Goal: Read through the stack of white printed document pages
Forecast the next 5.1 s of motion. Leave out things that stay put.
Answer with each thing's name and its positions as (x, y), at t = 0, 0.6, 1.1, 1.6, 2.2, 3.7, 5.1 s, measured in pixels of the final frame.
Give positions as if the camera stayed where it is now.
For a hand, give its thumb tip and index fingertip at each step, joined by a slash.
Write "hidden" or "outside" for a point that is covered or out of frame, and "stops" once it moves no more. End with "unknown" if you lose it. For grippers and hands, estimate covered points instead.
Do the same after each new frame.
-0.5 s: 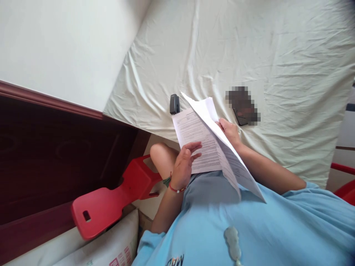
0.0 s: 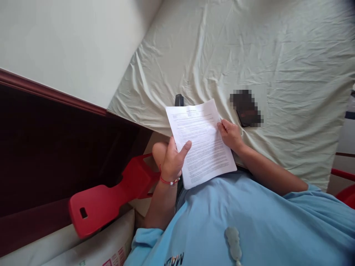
stack of white printed document pages: (201, 145) (202, 133) (202, 135) (202, 139) (208, 142) (202, 139) (190, 135)
left hand: (190, 140)/(186, 135) (182, 134)/(182, 131) (187, 139)/(190, 134) (190, 145)/(191, 138) (195, 145)/(200, 139) (181, 133)/(186, 138) (169, 143)/(175, 141)
right hand: (218, 123)/(225, 130) (220, 119)/(222, 125) (218, 122)/(213, 121) unknown

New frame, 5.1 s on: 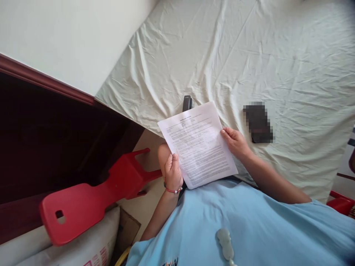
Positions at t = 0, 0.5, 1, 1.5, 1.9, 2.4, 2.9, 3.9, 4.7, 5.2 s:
stack of white printed document pages: (199, 146) (203, 141) (204, 139) (204, 139) (205, 139) (204, 139) (203, 140) (202, 140) (201, 140) (198, 140)
left hand: (176, 153)/(180, 149) (194, 153)/(188, 143) (193, 150)/(192, 143) (195, 150)/(193, 145) (194, 150)/(192, 144) (192, 150)/(189, 143) (193, 153)/(190, 144) (183, 146)/(185, 141) (181, 147)/(183, 140) (178, 147)/(181, 143)
right hand: (220, 131)/(221, 138) (224, 128)/(220, 135) (224, 129)/(226, 137) (224, 129)/(225, 137) (224, 129)/(223, 136) (223, 130)/(219, 135) (223, 130)/(219, 134) (223, 131)/(216, 130) (223, 131)/(219, 135) (222, 131)/(220, 134)

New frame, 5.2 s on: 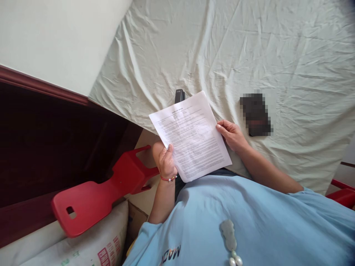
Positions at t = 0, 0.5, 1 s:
left hand: (171, 144)/(175, 140) (173, 144)/(176, 140) (180, 150)/(178, 158)

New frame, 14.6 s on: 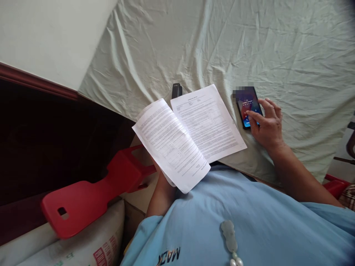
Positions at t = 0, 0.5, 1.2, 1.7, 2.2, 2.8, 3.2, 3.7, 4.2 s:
right hand: (250, 118)/(245, 113) (256, 120)/(249, 118) (225, 127)/(226, 122) (223, 129)/(223, 126) (225, 129)/(225, 129) (223, 130)/(227, 133) (226, 129)/(225, 128) (228, 132)/(228, 135) (218, 151)/(209, 146)

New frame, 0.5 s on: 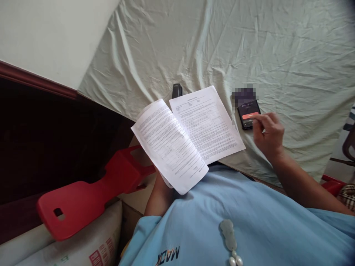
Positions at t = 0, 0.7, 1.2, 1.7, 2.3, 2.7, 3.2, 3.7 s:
right hand: (255, 121)/(248, 119) (225, 127)/(225, 123) (223, 129)/(223, 127) (224, 130)/(225, 129) (223, 130)/(226, 134) (225, 129)/(225, 128) (227, 132)/(228, 135) (217, 151)/(208, 146)

